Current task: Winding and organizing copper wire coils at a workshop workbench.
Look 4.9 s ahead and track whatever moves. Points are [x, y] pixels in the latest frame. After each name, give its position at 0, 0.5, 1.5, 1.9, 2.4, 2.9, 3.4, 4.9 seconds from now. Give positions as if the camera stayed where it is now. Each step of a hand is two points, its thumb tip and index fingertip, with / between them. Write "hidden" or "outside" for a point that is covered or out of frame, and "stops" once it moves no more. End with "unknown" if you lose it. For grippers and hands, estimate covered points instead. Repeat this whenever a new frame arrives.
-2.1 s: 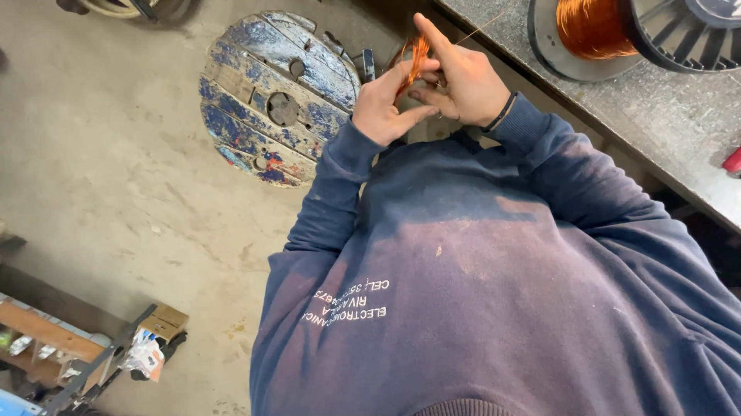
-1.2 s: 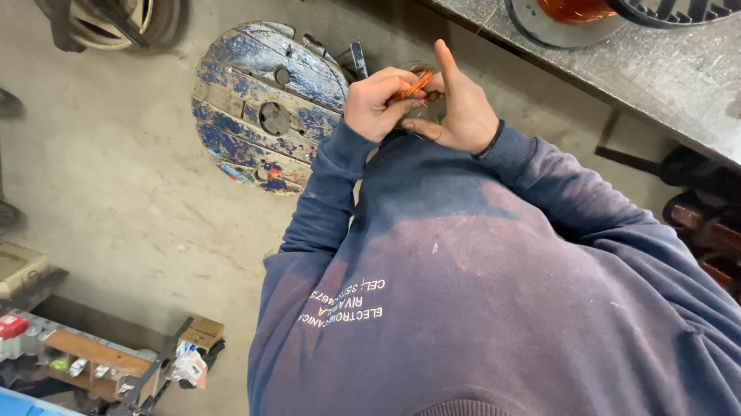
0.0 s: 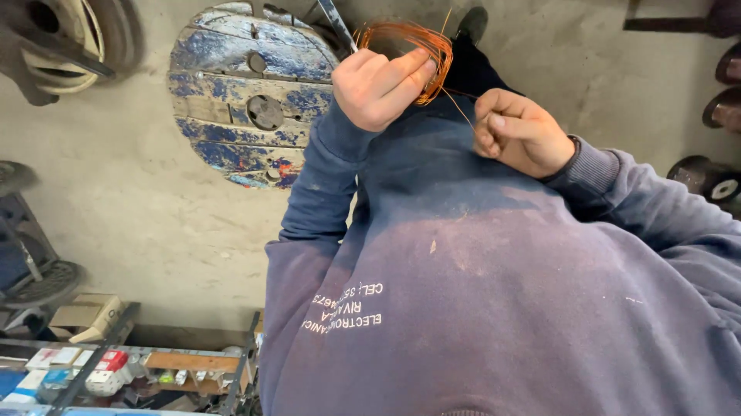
copper wire coil: [404, 62] [405, 61] [422, 70] [424, 62] [336, 93] [326, 107] [460, 32] [288, 27]
left hand: [414, 83]/[429, 61] [417, 81]/[434, 61] [430, 91]/[450, 78] [432, 84]/[451, 68] [342, 94]/[343, 80] [304, 110]/[326, 109] [456, 31]/[454, 28] [274, 78]/[289, 52]
right hand: [495, 118]/[487, 122] [485, 159]/[471, 149] [496, 163]/[482, 159] [435, 194]/[440, 184] [435, 130]/[452, 130] [488, 141]/[516, 145] [637, 114]/[644, 119] unknown

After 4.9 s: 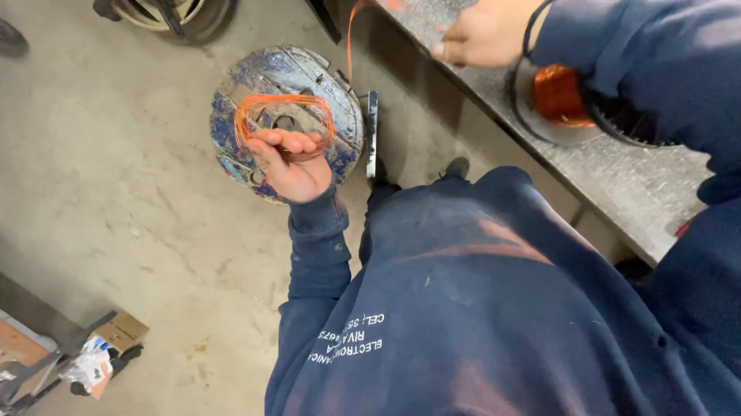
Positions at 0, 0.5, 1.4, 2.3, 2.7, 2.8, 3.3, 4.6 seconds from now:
copper wire coil: [285, 125] [220, 93] [261, 93] [334, 134] [337, 158] [346, 167] [355, 155] [366, 170]
left hand: [250, 149]/[274, 139] [201, 98]/[228, 100] [226, 80]/[250, 90] [354, 157]/[356, 149] [357, 188]/[348, 186] [361, 198]/[349, 196] [361, 169]/[364, 161] [365, 199]/[368, 189]

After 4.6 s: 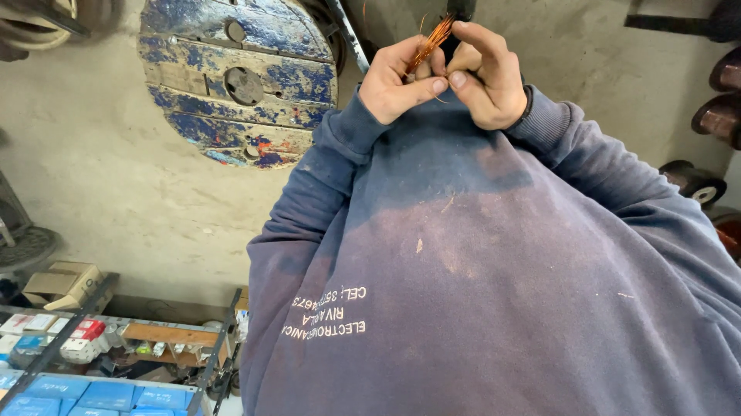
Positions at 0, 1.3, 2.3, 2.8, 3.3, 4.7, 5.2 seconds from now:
copper wire coil: [426, 49] [390, 69] [248, 51] [366, 27] [385, 25] [124, 52] outside
left hand: [442, 86]/[438, 73] [388, 91]/[383, 79] [216, 57]/[245, 62] [390, 61]/[389, 4] [407, 60]/[424, 14] [80, 95]/[115, 82] [278, 16]/outside
right hand: [457, 73]/[464, 26] [445, 71]/[438, 54] [426, 79]/[430, 75] [423, 75]/[430, 73] [424, 72]/[432, 68] [563, 59]/[572, 59] outside

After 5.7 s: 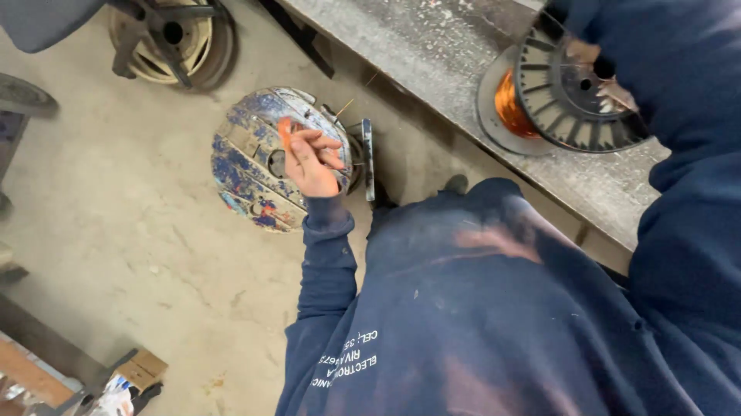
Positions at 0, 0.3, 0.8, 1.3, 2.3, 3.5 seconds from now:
copper wire coil: [294, 141] [261, 90] [316, 46] [360, 107] [481, 147] [368, 82]
left hand: [299, 138]/[320, 130] [266, 86]/[283, 97] [295, 16]/[317, 32] [334, 99]/[356, 107] [499, 195]/[509, 134] [378, 83]/[375, 74]
right hand: [445, 16]/[452, 23] [401, 121]/[407, 111] [454, 192]/[469, 195] [560, 205]/[571, 211] [532, 244]/[547, 243] [523, 233]/[534, 240]

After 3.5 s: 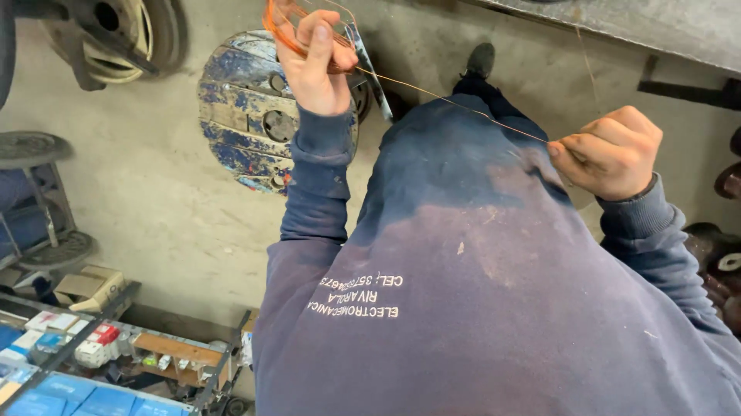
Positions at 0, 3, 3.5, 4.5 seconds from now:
copper wire coil: [308, 32] [412, 64] outside [251, 12]
left hand: [320, 30]/[311, 16] [399, 104]/[439, 98] [198, 9]/outside [219, 19]/outside

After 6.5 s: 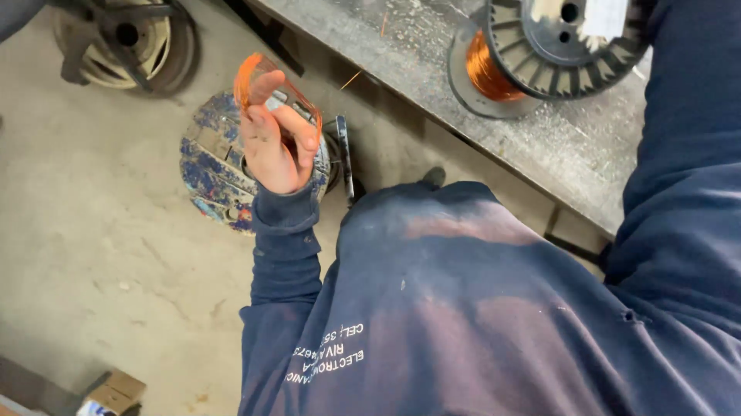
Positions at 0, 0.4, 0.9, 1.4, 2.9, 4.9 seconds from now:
copper wire coil: [276, 102] [281, 118] [417, 98] [486, 124] [471, 139] [443, 74]
left hand: [249, 115]/[277, 81] [267, 110]/[281, 78] [436, 134]/[444, 83] [494, 157]/[516, 131] [485, 165]/[504, 156] [434, 84]/[454, 75]

